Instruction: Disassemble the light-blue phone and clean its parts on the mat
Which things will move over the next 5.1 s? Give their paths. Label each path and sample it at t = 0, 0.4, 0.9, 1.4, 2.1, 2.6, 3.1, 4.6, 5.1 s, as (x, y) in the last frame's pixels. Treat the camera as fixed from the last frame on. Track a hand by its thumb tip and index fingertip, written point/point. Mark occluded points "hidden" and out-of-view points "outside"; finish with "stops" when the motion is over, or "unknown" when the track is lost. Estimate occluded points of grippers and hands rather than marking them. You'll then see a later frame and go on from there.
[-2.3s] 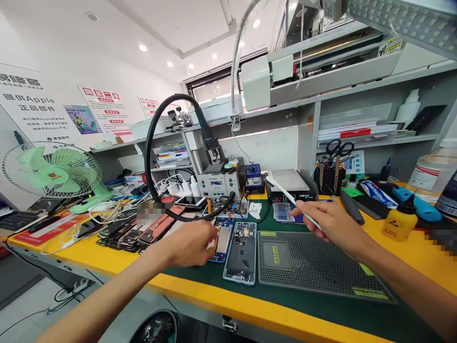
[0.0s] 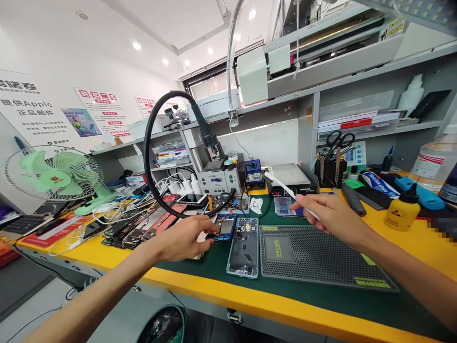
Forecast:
white cleaning brush: (291, 195) (293, 206) (290, 211) (290, 209) (289, 204) (286, 206) (292, 195) (302, 198) (304, 201)
blue phone assembly with orange flex cable: (222, 229) (219, 218) (226, 211) (242, 214) (266, 216) (264, 218) (246, 216) (245, 245) (229, 243)
light-blue phone back housing: (244, 247) (244, 247) (244, 247) (244, 247) (244, 247) (244, 247) (244, 247) (244, 252) (228, 248)
left hand: (211, 240)/(219, 236) (211, 221)/(213, 219) (217, 212)/(218, 217) (230, 224)/(233, 223) (251, 240)/(248, 217) (271, 238)/(269, 235) (252, 228)/(252, 225) (261, 247)/(243, 230) (234, 244)/(228, 232)
right hand: (295, 196)/(292, 213) (290, 198)/(288, 217) (287, 203)/(284, 222) (281, 207)/(280, 225) (277, 229)/(285, 229) (273, 233)/(281, 236) (280, 214)/(279, 222) (286, 209)/(290, 222) (287, 209)/(290, 218)

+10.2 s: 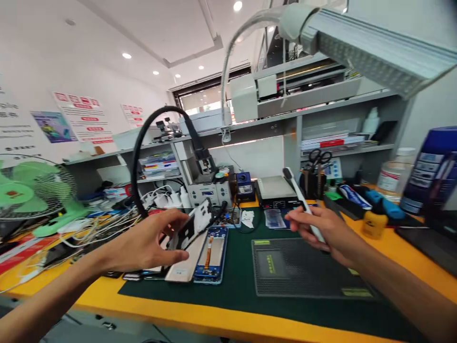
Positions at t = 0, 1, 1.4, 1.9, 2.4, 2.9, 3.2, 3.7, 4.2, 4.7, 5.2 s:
white cleaning brush: (303, 203) (294, 202) (296, 206) (304, 205) (319, 211) (310, 210) (301, 204) (280, 213) (283, 212) (278, 210) (291, 210)
black phone screen with silver backplate: (193, 227) (282, 245) (280, 238) (274, 234) (268, 233) (262, 235) (264, 231) (271, 244) (273, 245) stops
left hand: (185, 252)/(189, 223) (279, 246)/(280, 248) (279, 238)/(276, 251) (270, 241)/(265, 249) (268, 233)/(266, 245) (263, 235)/(260, 246) (261, 236)/(259, 248) (262, 244)/(258, 253) (264, 247)/(272, 250) (263, 250)/(277, 249) (263, 249)/(272, 259)
right hand: (290, 211)/(295, 228) (290, 220)/(295, 231) (290, 218)/(290, 229) (295, 211)/(298, 224) (313, 224)/(320, 234) (305, 224)/(311, 234) (300, 216)/(304, 227) (285, 227)/(297, 243) (287, 226)/(299, 240) (291, 221)/(295, 225) (300, 218)/(299, 213)

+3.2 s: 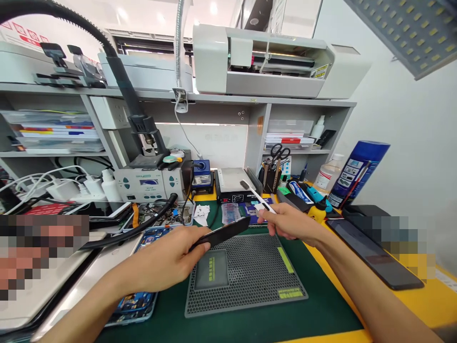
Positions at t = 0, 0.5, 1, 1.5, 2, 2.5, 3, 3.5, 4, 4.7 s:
white cleaning brush: (262, 202) (240, 214) (244, 213) (238, 210) (250, 208) (238, 208) stops
black phone screen with silver backplate: (218, 235) (224, 250) (227, 251) (228, 257) (229, 254) (229, 255) (226, 247) stops
perforated metal tweezers: hidden hidden hidden hidden hidden hidden (254, 213) (262, 207) stops
left hand: (213, 245)/(209, 258) (214, 255)/(207, 267) (215, 258)/(226, 258) (213, 262)/(231, 256) (215, 261)/(224, 271) (215, 262)/(234, 253) (215, 254)/(234, 240) (216, 248)/(235, 234) (215, 251)/(236, 235) (212, 255)/(232, 236)
right hand: (257, 213)/(259, 223) (242, 227)/(252, 243) (244, 226)/(254, 240) (249, 220)/(252, 223) (256, 213)/(256, 208) (252, 227)/(254, 226) (253, 216)/(255, 220) (254, 219)/(259, 223) (247, 217)/(249, 220) (246, 220)/(246, 225)

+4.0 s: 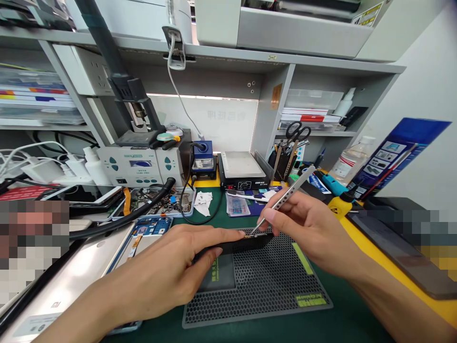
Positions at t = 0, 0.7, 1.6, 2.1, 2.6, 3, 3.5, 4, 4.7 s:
black phone screen with silver backplate: (235, 245) (237, 244) (237, 267) (239, 279) (237, 280) (239, 277) (240, 282) (239, 281) (237, 274)
perforated metal tweezers: (283, 199) (283, 201) (284, 216) (286, 236) (303, 269) (288, 333) outside outside (312, 253)
left hand: (220, 251)/(249, 232) (217, 255)/(243, 233) (224, 287)/(247, 267) (236, 308)/(245, 267) (224, 303)/(242, 275) (231, 293)/(246, 274) (235, 306)/(247, 284) (232, 304)/(246, 285) (233, 292)/(241, 284)
right hand: (264, 210)/(265, 214) (263, 215)/(263, 220) (263, 231)/(260, 235) (266, 258)/(273, 263) (271, 288)/(274, 288) (288, 334)/(274, 335) (292, 335)/(274, 342) (296, 329)/(276, 337) (281, 254)/(276, 260)

